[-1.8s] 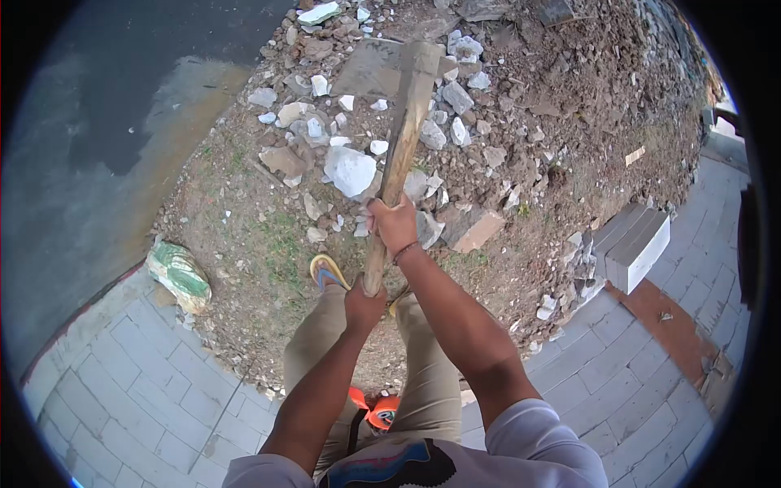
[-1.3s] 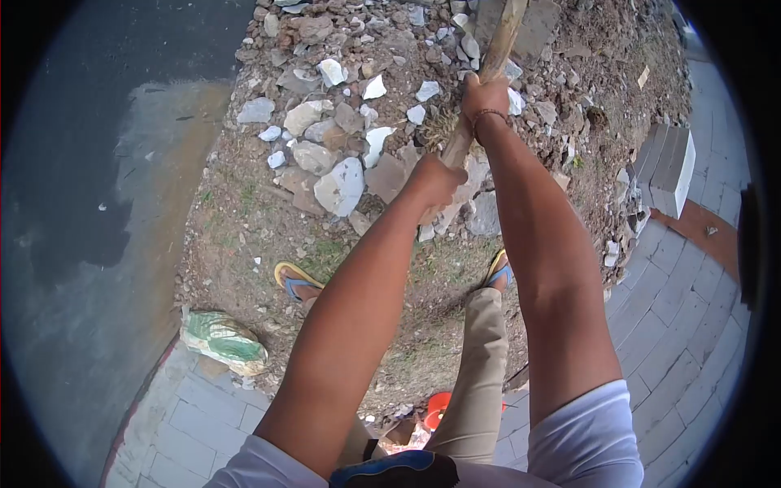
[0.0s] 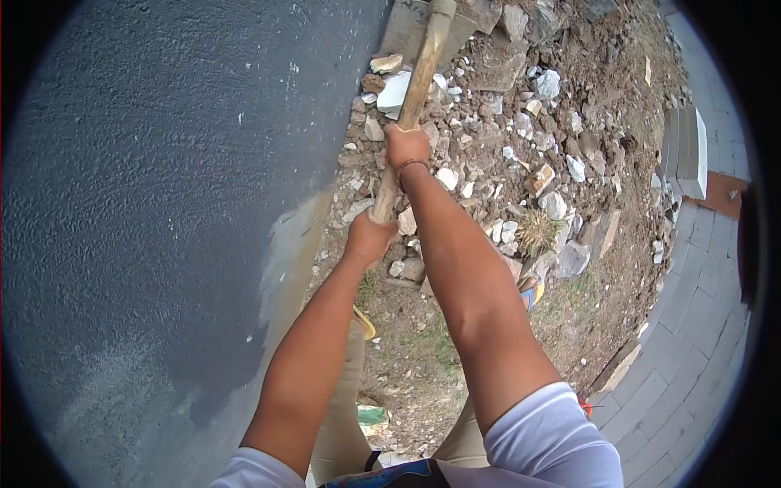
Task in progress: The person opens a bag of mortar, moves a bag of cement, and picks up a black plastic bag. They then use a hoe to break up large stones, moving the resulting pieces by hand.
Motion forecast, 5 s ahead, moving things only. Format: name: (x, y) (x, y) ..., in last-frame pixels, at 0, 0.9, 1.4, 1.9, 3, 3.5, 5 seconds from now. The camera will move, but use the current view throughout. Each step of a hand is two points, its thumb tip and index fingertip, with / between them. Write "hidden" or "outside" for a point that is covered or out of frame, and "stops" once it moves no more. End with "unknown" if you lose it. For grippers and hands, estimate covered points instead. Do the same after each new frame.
wooden-handled hoe: (417, 91) (561, 139) (425, 253) (402, 319) hidden outside outside
left hand: (395, 214)/(386, 208) (518, 298)/(504, 289) (392, 365)/(381, 354) (387, 431)/(380, 425) (650, 55)/(592, 36) (511, 2)/(507, 40) (570, 57)/(547, 83)
right hand: (393, 116)/(400, 121) (538, 209)/(544, 190) (390, 291)/(405, 283) (373, 382)/(378, 380) unknown

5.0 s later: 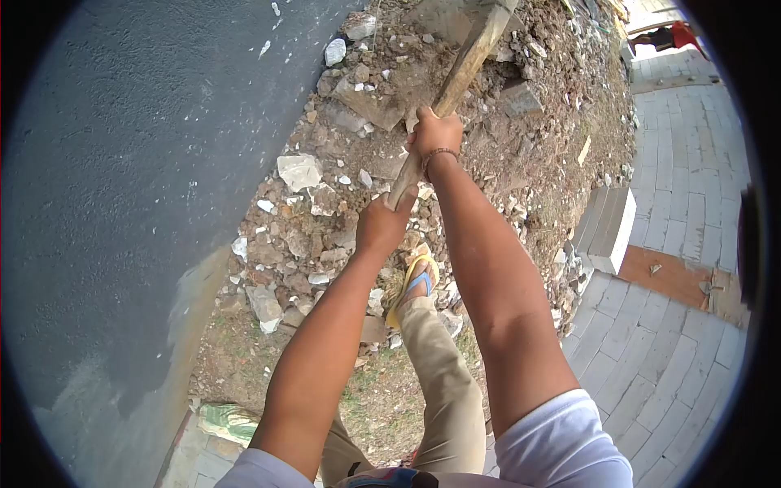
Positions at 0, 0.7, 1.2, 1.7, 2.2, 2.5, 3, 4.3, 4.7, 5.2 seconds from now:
wooden-handled hoe: (460, 76) (399, 283) (456, 53) (333, 203) (463, 188) (490, 31) (374, 160) (360, 234) (351, 239) (357, 234)
large orange-stained stone: hidden (370, 93) (370, 93) (370, 93) (370, 93) (370, 93) (370, 93) (262, 252) (230, 342) (227, 336)
left hand: (413, 191)/(394, 206) (341, 369)/(327, 367) (428, 149)/(411, 167) (322, 336)/(326, 349) (388, 328)/(371, 317) (431, 144)/(407, 142) (363, 269)/(347, 274) (253, 268)/(226, 293) (212, 361)/(207, 364) (258, 336)/(270, 335)
right hand: (424, 113)/(429, 117) (351, 321)/(351, 321) (433, 60)/(441, 66) (309, 266)/(326, 256) (381, 272)/(390, 263) (445, 37)/(452, 50) (356, 176)/(357, 188) (348, 252)/(364, 245) (341, 254)/(353, 253) (349, 249)/(358, 247)

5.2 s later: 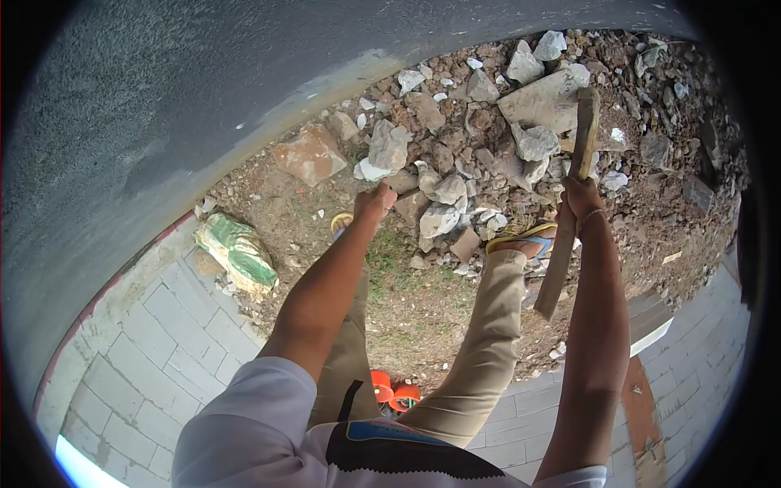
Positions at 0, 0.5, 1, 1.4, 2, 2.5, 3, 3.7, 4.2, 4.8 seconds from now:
wooden-handled hoe: (580, 171) (517, 178) hidden (737, 196) (560, 199) (716, 339) (716, 263) (564, 226) (620, 243) (644, 204)
orange-faced grey paving brick: (698, 193) (698, 193) (698, 193) (698, 193) (698, 193) (698, 193) (698, 193) (698, 193) (698, 193) (566, 198)
left hand: (390, 178)/(396, 186) (431, 280)/(422, 264) (674, 258)/(672, 239) (686, 215)/(682, 199) (450, 226)/(448, 206) (660, 292)/(669, 276) (674, 259)/(674, 240) (462, 292)/(447, 270) (531, 303)/(519, 294) (563, 203)/(545, 161)
right hand: (564, 175)/(568, 180) (476, 207)/(479, 207) (743, 260)/(738, 258) (728, 182)/(727, 193) (536, 187)/(530, 188) (716, 316)/(712, 315) (711, 247)/(705, 255) (536, 228)/(531, 231) (600, 250)/(594, 251) (632, 160)/(632, 176)

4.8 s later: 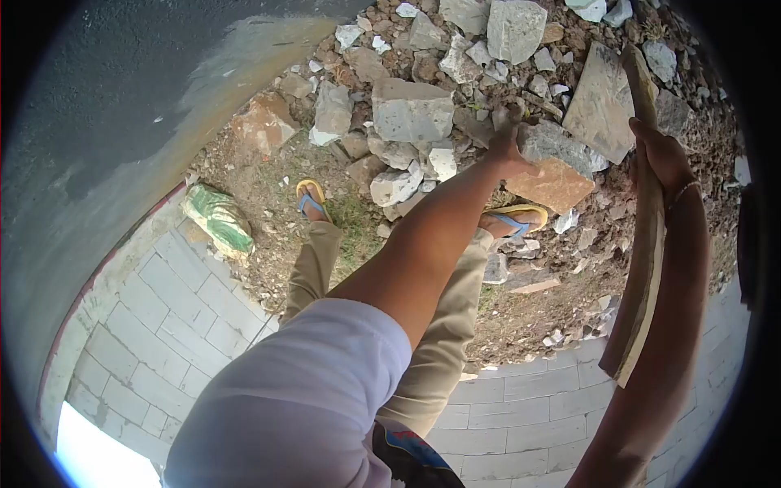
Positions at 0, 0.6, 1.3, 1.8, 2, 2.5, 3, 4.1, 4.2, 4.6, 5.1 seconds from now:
wooden-handled hoe: (647, 183) (649, 149) (619, 137) (624, 179) (625, 172) (634, 142) (611, 127) (580, 160) (592, 199) (614, 146) (614, 166)
orange-faced grey paving brick: (552, 167) (387, 221) (279, 187) stops
rough grey concrete chunk with white edge: (672, 117) (672, 117) (672, 117) (672, 117) (672, 117) (672, 117) (671, 125) (713, 147) (676, 87) (293, 187) (222, 184)
left hand: (538, 172)/(515, 117) (369, 246)/(353, 206) (328, 227)/(331, 217) (356, 140)/(364, 140) (438, 90)/(439, 87) (695, 159)/(701, 117) (678, 139)/(697, 105) unknown
right hand: (628, 112)/(629, 139) (634, 113)/(638, 139) (591, 94)/(603, 119) (604, 178)/(618, 181) (602, 191)/(620, 191) (621, 166)/(615, 158) (595, 164)/(596, 150) (572, 152)/(589, 137) (586, 157)/(601, 143) (596, 151)/(601, 148) (610, 211)/(624, 204)

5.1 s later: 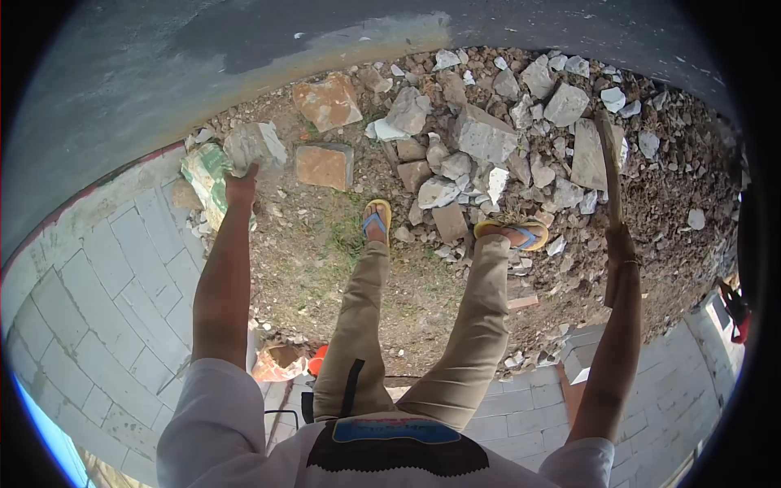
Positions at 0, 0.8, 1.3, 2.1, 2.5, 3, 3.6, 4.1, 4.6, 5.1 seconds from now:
wooden-handled hoe: (614, 201) (614, 197) (612, 195) (614, 204) (614, 198) (613, 196) (613, 192) (609, 195) (587, 202) (721, 222)
rough grey concrete chunk with white edge: (255, 146) (270, 198) stops
rectangular grey concrete block: (486, 134) (483, 139) (321, 153) (277, 136) stops
small flat grey stone: hidden (527, 164) (527, 164) (527, 164) (527, 164) (527, 164) (472, 168) (517, 165) stops
left hand: (254, 161)/(228, 168) (479, 111)/(456, 125) (301, 147)/(317, 151) (502, 202)/(475, 184) (507, 176)/(478, 148) (483, 176)/(459, 165) (472, 173)/(458, 158) (552, 209)/(541, 211) (506, 268)/(499, 252) (666, 230)/(663, 218)
right hand: (610, 227)/(616, 225) (604, 225)/(615, 224) (604, 225)/(615, 219) (600, 228)/(610, 220) (605, 222)/(614, 221) (603, 224)/(614, 218) (603, 223)/(613, 218) (596, 217)/(605, 217) (577, 197)/(572, 201) (724, 209)/(721, 214)

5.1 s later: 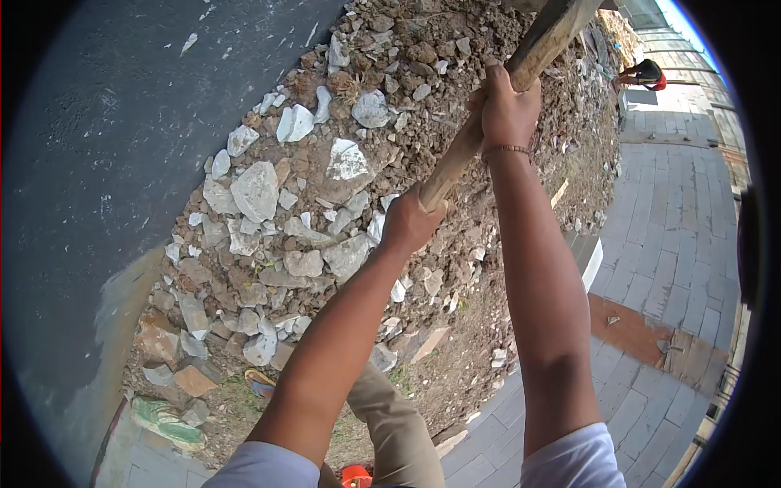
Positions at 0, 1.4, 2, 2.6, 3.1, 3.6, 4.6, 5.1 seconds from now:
wooden-handled hoe: (512, 79) (504, 231) (355, 293) (428, 294) (395, 369) (435, 305) (425, 295) (426, 291)
large white-faced stone: hidden hidden hidden (321, 205) (321, 205) (321, 205) (337, 193) (327, 197)
left hand: (441, 202)/(427, 189) (380, 335)/(369, 326) (297, 415)/(286, 402) (319, 395)/(307, 382) (331, 456)/(314, 447) (322, 249)/(281, 227) (349, 200)/(297, 172) (342, 207)/(287, 184)
right hand: (489, 60)/(496, 71) (442, 262)/(445, 256) (314, 322)/(324, 322) (363, 342)/(370, 332) (357, 391)/(367, 383) (413, 311)/(420, 313) (411, 313)/(424, 313) (406, 309)/(422, 312)

